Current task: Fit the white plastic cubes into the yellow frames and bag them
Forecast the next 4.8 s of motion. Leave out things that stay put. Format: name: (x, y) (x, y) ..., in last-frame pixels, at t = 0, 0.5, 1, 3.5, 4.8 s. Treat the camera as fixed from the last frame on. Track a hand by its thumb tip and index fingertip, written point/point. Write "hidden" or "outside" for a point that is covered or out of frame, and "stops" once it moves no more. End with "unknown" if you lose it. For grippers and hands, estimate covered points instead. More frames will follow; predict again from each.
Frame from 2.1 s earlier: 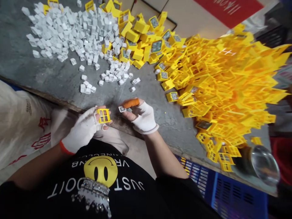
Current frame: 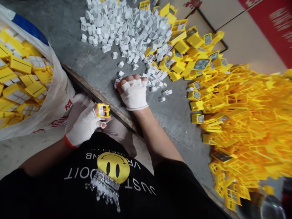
yellow grid frame: (103, 111) (110, 117) (103, 113) hidden (132, 122)
white plastic cube: (117, 82) (112, 112) (105, 110) hidden hidden
left hand: (101, 107)/(104, 108) (108, 116)/(108, 109) (103, 111)/(103, 109) unknown
right hand: (116, 85)/(116, 85) (110, 114)/(115, 114) unknown

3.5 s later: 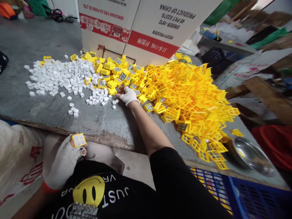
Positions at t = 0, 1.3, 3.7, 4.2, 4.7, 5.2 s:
yellow grid frame: hidden hidden hidden hidden (121, 108) (85, 136)
right hand: (115, 95)/(117, 91) (98, 157)/(94, 134) unknown

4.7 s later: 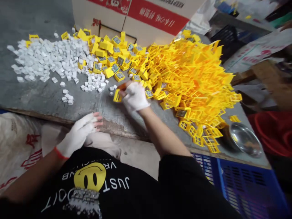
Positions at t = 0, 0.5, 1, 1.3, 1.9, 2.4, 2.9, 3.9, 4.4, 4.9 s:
yellow grid frame: (117, 95) (79, 124) (87, 124) (88, 128) (91, 128) (95, 130) (91, 126) (68, 136) (71, 133) (85, 134)
white plastic cube: hidden (113, 89) (96, 123) (91, 130) (93, 131) (98, 133) (94, 128) (71, 137) (74, 135) (88, 136)
white plastic cube: hidden (110, 96) (110, 96) (110, 96) (103, 110) (95, 126) (92, 122) (65, 135) (68, 132) (72, 127)
white plastic cube: hidden hidden (111, 93) (111, 93) (111, 93) (111, 93) (96, 108) (60, 142) (62, 139) (78, 139)
white plastic cube: hidden hidden (71, 104) (71, 104) (71, 104) (71, 104) (71, 104) (72, 107) (69, 123) (72, 131)
left hand: (96, 122)/(97, 115) (76, 122)/(81, 118) (83, 124)/(87, 117) (86, 128)/(87, 120) (86, 123)/(92, 124) (90, 128)/(93, 124) (88, 121)/(91, 121) (62, 135)/(68, 130) (65, 133)/(71, 128) (79, 132)/(85, 128)
right hand: (116, 92)/(116, 92) (116, 89)/(114, 86) (97, 127)/(95, 123) (95, 133)/(93, 131) (101, 113)/(102, 107) (96, 132)/(94, 128) unknown

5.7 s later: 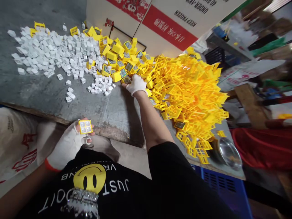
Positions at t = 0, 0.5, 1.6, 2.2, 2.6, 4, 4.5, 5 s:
yellow grid frame: (85, 127) (87, 134) (90, 138) (88, 142) (86, 144) hidden hidden hidden
yellow grid frame: hidden hidden hidden hidden hidden hidden (149, 106) (116, 121)
yellow box housing: (127, 80) (126, 116) (100, 135) (96, 138) (88, 139) hidden hidden hidden
white plastic cube: (89, 129) (90, 136) hidden hidden hidden hidden hidden hidden
white plastic cube: (87, 123) (89, 131) hidden hidden hidden hidden hidden hidden
white plastic cube: (83, 130) (85, 141) hidden hidden hidden hidden hidden hidden
white plastic cube: (83, 124) (85, 133) hidden hidden hidden hidden hidden hidden
left hand: (82, 124)/(85, 120) (85, 131)/(87, 126) (85, 136)/(91, 132) (88, 138)/(92, 131) (88, 149)/(89, 134) unknown
right hand: (124, 84)/(129, 78) (126, 111)/(127, 111) (100, 150)/(96, 127) (94, 153)/(88, 135) (91, 151)/(88, 134) (136, 100)/(133, 97) (150, 99)/(149, 98) (100, 124)/(99, 117)

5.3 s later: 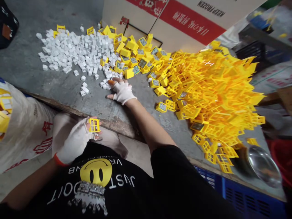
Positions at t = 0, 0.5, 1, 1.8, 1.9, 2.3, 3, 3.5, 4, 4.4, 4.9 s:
yellow grid frame: (94, 125) (99, 125) (100, 123) (98, 124) (98, 122) (97, 124) (101, 124) (105, 130) (106, 126) (106, 128) (107, 131)
white plastic cube: hidden (123, 106) (114, 109) (100, 120) (98, 119) (98, 121) (102, 120) (104, 122) (107, 124) (108, 125) (109, 129)
white plastic cube: hidden hidden hidden (110, 105) (110, 109) (99, 127) (104, 125) (106, 127) (108, 128) (109, 131) (109, 134)
white plastic cube: hidden hidden hidden hidden hidden (122, 107) (117, 121) (106, 132) (104, 129) (105, 131) (105, 134)
white plastic cube: hidden hidden hidden hidden hidden (128, 108) (128, 108) (128, 108) (127, 114) (127, 119) (108, 129)
left hand: (94, 123)/(95, 118) (98, 124)/(99, 120) (98, 121)/(99, 116) (95, 122)/(97, 116) (95, 123)/(95, 115) (97, 127)/(96, 117) (99, 123)/(101, 117) (104, 128)/(106, 123) (103, 123)/(106, 121) (104, 125)/(107, 122) (107, 129)/(108, 125)
right hand: (109, 97)/(109, 81) (127, 104)/(126, 100) (114, 108)/(116, 109) (111, 107)/(113, 105) (107, 113)/(110, 110) (105, 132)/(102, 127) (117, 125)/(117, 121) (111, 137)/(107, 132) (126, 108)/(128, 103) (124, 121)/(126, 118) (116, 128)/(113, 123)

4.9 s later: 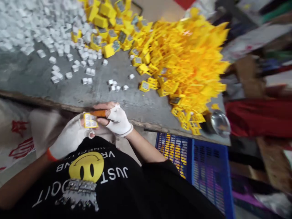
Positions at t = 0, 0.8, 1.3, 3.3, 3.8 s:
yellow box housing: (144, 86) (129, 99) (126, 102) hidden hidden
right hand: (100, 115)/(97, 110) (127, 107)/(133, 103) (121, 111)/(120, 96) unknown

